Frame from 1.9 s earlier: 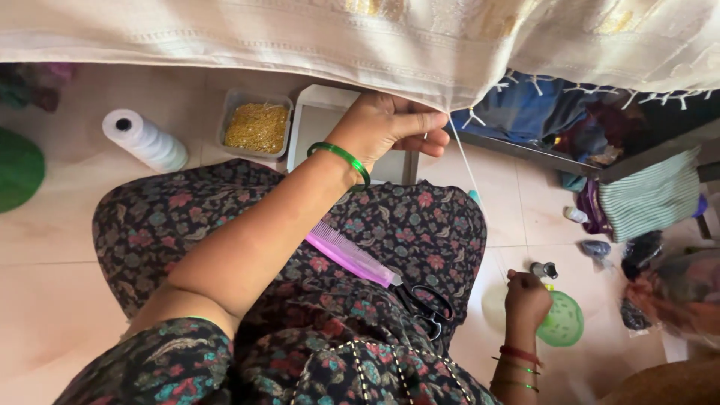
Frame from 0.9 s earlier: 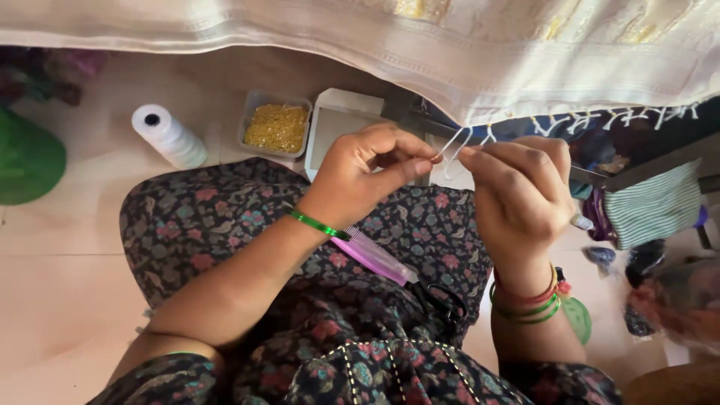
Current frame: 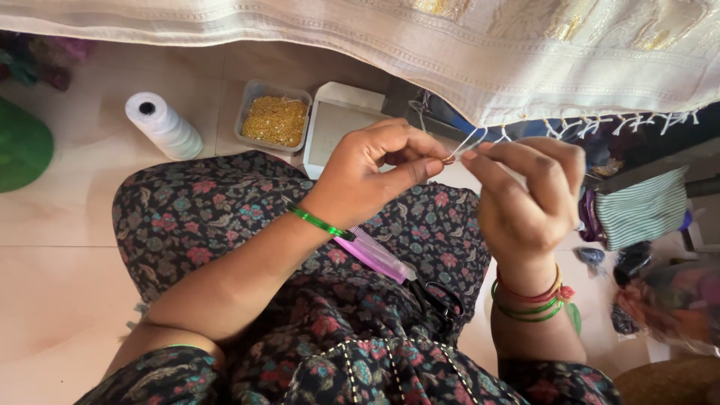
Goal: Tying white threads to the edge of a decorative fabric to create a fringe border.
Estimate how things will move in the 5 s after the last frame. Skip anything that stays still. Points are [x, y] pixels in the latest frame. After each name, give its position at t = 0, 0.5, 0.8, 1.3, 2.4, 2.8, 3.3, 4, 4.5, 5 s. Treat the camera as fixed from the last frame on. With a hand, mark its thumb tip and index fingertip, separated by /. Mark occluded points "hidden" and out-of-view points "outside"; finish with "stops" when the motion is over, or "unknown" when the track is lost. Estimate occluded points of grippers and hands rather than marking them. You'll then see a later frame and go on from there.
length of white thread: [461, 146] [458, 143] [450, 140] [417, 157] [463, 173] [444, 201] [441, 186] [445, 185] [473, 207] [451, 204]
left hand: [435, 167]/[446, 157] [436, 168]/[445, 158] [432, 166]/[437, 154] [383, 134]/[396, 132] [439, 132]/[445, 133] [434, 136]/[444, 142] [429, 139]/[442, 139] [459, 141]/[465, 133] [456, 142]/[454, 136] [439, 163]/[440, 157]
right hand: [484, 157]/[467, 153] [474, 159]/[460, 150] [441, 167]/[434, 162] [533, 244]/[533, 243] [527, 265]/[528, 264] [512, 208]/[525, 196] [451, 137]/[445, 128] [469, 150]/[470, 143] [485, 122]/[484, 117] [481, 160]/[486, 160]

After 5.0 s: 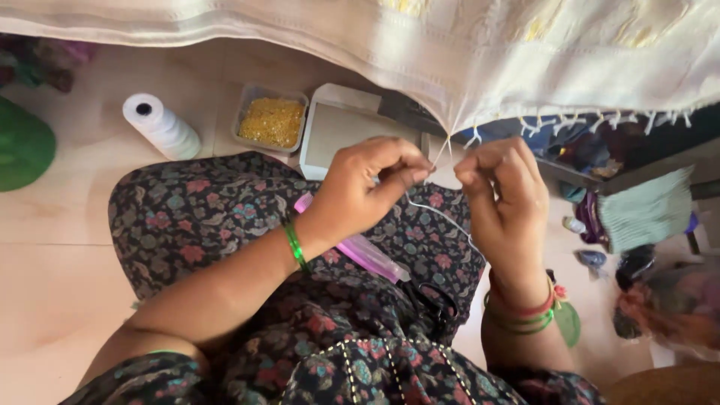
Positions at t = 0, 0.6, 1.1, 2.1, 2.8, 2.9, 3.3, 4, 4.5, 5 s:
length of white thread: [435, 210] [435, 213] [436, 206] [435, 208] [440, 207] [441, 203] [440, 212] [438, 216] [433, 202] [434, 193]
left hand: [423, 169]/[425, 163] [444, 154]/[454, 143] [431, 130]/[430, 126] [440, 157]/[434, 156] [444, 166]/[440, 163] [450, 168]/[450, 161] [438, 178]/[455, 154] [436, 155]/[430, 140] [434, 157]/[430, 152] [429, 147]/[422, 148]
right hand: [466, 167]/[469, 166] [468, 160]/[467, 161] [453, 125]/[464, 105] [480, 159]/[475, 155] [463, 174]/[469, 172] [462, 173]/[467, 172] [473, 164]/[476, 162] [455, 149]/[453, 140] [469, 156]/[467, 155] [447, 174]/[441, 175]

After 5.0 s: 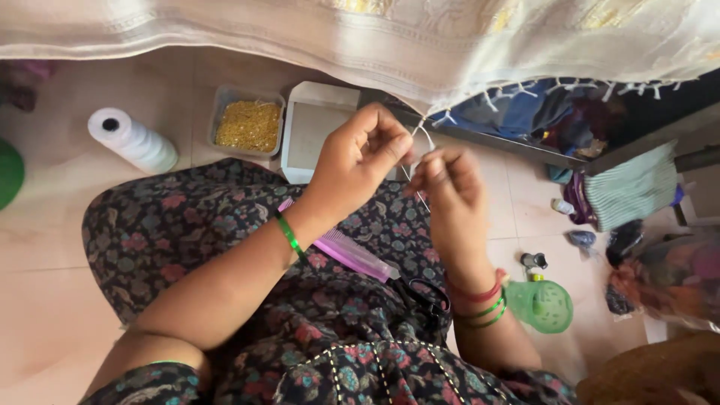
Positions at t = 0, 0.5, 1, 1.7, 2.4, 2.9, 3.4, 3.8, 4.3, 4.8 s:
length of white thread: [416, 189] [433, 211] [424, 203] [387, 167] [321, 164] [263, 229] [303, 230] [312, 224] [360, 181] [288, 188]
black-handled scissors: [413, 292] [412, 302] [459, 274] [442, 232] [403, 273] stops
left hand: [407, 142]/[400, 144] [414, 123]/[414, 125] [415, 130]/[413, 130] [371, 127]/[365, 128] [160, 98]/[146, 97] unknown
right hand: [429, 167]/[423, 170] [422, 321]/[422, 297] [443, 302]/[451, 297] [428, 273]/[450, 262] [406, 209]/[400, 205] [459, 184]/[459, 183] [459, 192]/[462, 188] [462, 192]/[466, 193] [515, 184]/[514, 187] [436, 197]/[437, 199]

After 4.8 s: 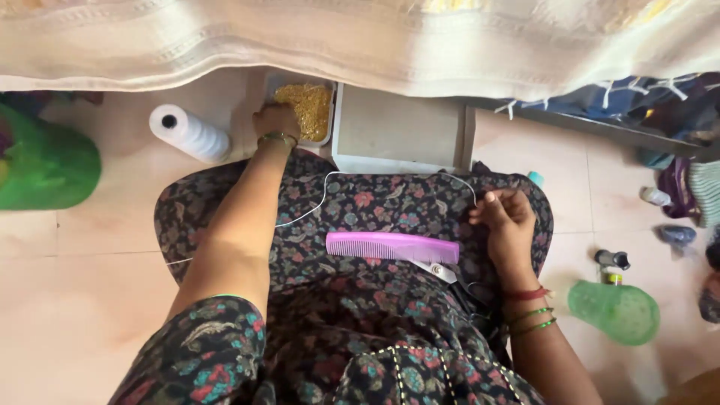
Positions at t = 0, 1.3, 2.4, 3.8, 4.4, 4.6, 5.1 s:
length of white thread: [328, 180] [309, 201] [316, 199] [438, 164] [224, 267] [241, 258] [482, 138]
cream and gold decorative fabric: [416, 45] [416, 45] [416, 45] [459, 35] [446, 39] [446, 34] [450, 11]
left hand: [291, 121]/[287, 116] [418, 210]/[430, 202] [428, 218]/[446, 215] [455, 111]/[453, 112] [455, 119]/[460, 118] [458, 121]/[455, 118] [447, 106]/[455, 121]
right hand: [490, 194]/[491, 196] [444, 230]/[452, 223] [452, 239]/[459, 231] [473, 113]/[481, 104] [473, 130]/[489, 120] [476, 128]/[500, 114] [501, 192]/[505, 190]

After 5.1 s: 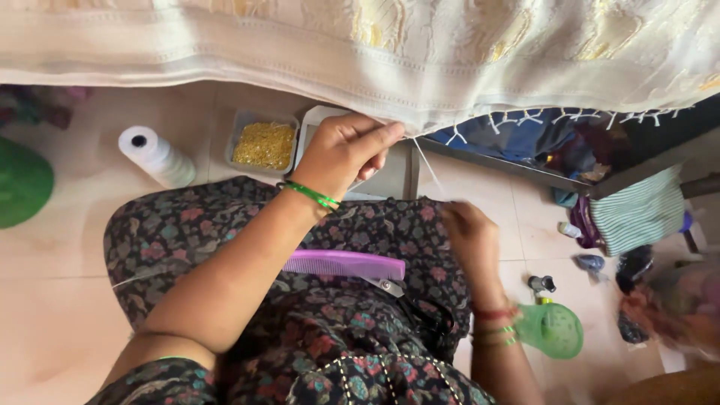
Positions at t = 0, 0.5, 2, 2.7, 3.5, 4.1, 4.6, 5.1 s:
length of white thread: [428, 164] [417, 163] [480, 187] [423, 210] [394, 145] [403, 151] [398, 141] [446, 137]
cream and gold decorative fabric: [394, 58] [395, 68] [389, 75] [382, 74] [384, 64] stops
left hand: [397, 130]/[404, 143] [407, 136]/[410, 141] [418, 136]/[424, 136] [392, 145]/[395, 148] [385, 144]/[390, 138] [383, 138]/[388, 129] [378, 135]/[382, 130] [375, 135]/[379, 131]
right hand: [448, 215]/[451, 214] [498, 225]/[500, 210] [539, 244]/[529, 245] [502, 195]/[522, 175] [407, 139]/[396, 121] [438, 153]/[437, 135] [418, 152]/[426, 132] [544, 158]/[546, 157]

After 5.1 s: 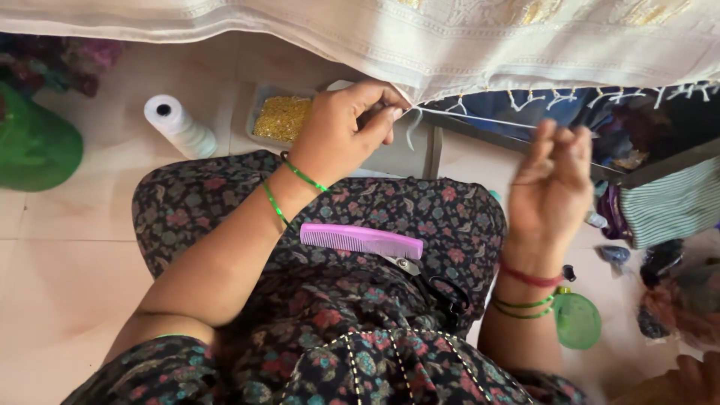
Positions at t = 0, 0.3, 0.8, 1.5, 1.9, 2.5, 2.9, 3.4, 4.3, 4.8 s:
length of white thread: [472, 118] [481, 165] [412, 147] [506, 164] [523, 180] [506, 191] [432, 168] [433, 127] [435, 138] [473, 187]
left hand: [398, 112]/[403, 109] [393, 107]/[399, 105] [399, 118]/[400, 116] [409, 118]/[407, 109] [410, 117]/[410, 108] [405, 115]/[405, 106] [415, 132]/[424, 123] [421, 141]/[427, 131] [426, 134]/[429, 123] [417, 136]/[426, 130]
right hand: [577, 145]/[580, 143] [631, 263]/[634, 261] [473, 139]/[473, 118] [597, 220]/[589, 224] [642, 255]/[638, 259] [626, 250]/[628, 245] [499, 170]/[503, 156] [463, 127]/[446, 113] [427, 160]/[424, 162] [522, 294]/[520, 292]

